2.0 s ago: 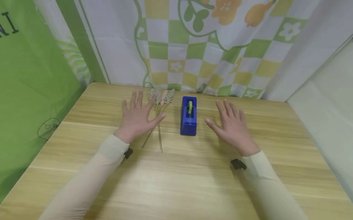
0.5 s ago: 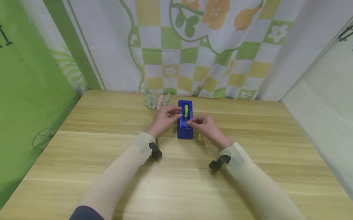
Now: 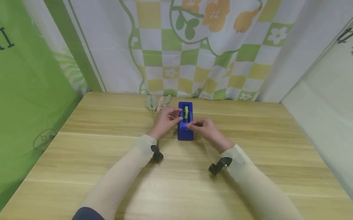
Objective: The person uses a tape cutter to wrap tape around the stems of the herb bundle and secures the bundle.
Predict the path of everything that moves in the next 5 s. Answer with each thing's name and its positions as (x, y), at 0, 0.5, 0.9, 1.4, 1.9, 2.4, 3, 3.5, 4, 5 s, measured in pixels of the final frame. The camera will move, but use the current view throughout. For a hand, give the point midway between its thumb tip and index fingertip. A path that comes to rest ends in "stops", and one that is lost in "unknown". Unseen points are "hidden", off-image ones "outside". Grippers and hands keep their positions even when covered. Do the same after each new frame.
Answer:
strip of clear tape: (186, 124) (186, 123) (188, 121) (188, 121) (188, 122) (188, 125) (188, 128) (188, 130) (188, 133) (188, 137)
right hand: (190, 126) (190, 125) (190, 122) (190, 123) (191, 126) (191, 130) (191, 134) (191, 138) (191, 143) (191, 151)

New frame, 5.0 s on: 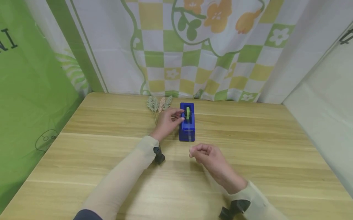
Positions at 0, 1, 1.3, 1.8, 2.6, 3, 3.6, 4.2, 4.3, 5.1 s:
left hand: (186, 115) (186, 114) (186, 115) (184, 113) (161, 128) (159, 129) (156, 126) (157, 119) (156, 118) (151, 122)
right hand: (192, 151) (193, 160) (193, 162) stops

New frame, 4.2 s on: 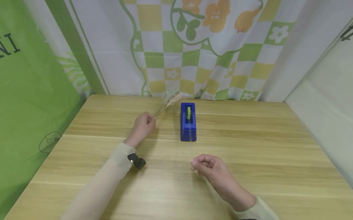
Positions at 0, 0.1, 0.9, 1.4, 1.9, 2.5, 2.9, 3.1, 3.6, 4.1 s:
bundle of green and pink herb sprigs: (161, 110) (161, 109) (160, 111) (152, 119) (147, 138) (159, 152) (173, 150) (176, 152) (172, 152) (186, 150)
left hand: (157, 119) (157, 118) (152, 122) (140, 131) (130, 148) (142, 156) (157, 154) (160, 154) (157, 155) (170, 153)

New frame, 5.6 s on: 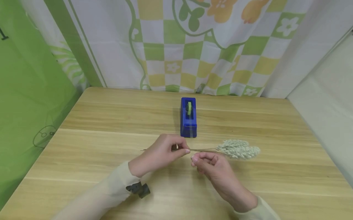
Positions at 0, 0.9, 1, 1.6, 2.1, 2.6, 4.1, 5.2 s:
right hand: (194, 159) (194, 158) (194, 157) (194, 153) (194, 152) (194, 152) (191, 158) (199, 153)

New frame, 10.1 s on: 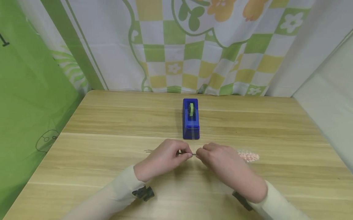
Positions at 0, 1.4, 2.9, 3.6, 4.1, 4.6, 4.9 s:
bundle of green and pink herb sprigs: (210, 155) (207, 152) (208, 152) (209, 150) stops
right hand: (203, 158) (199, 153) (200, 153) (201, 151) stops

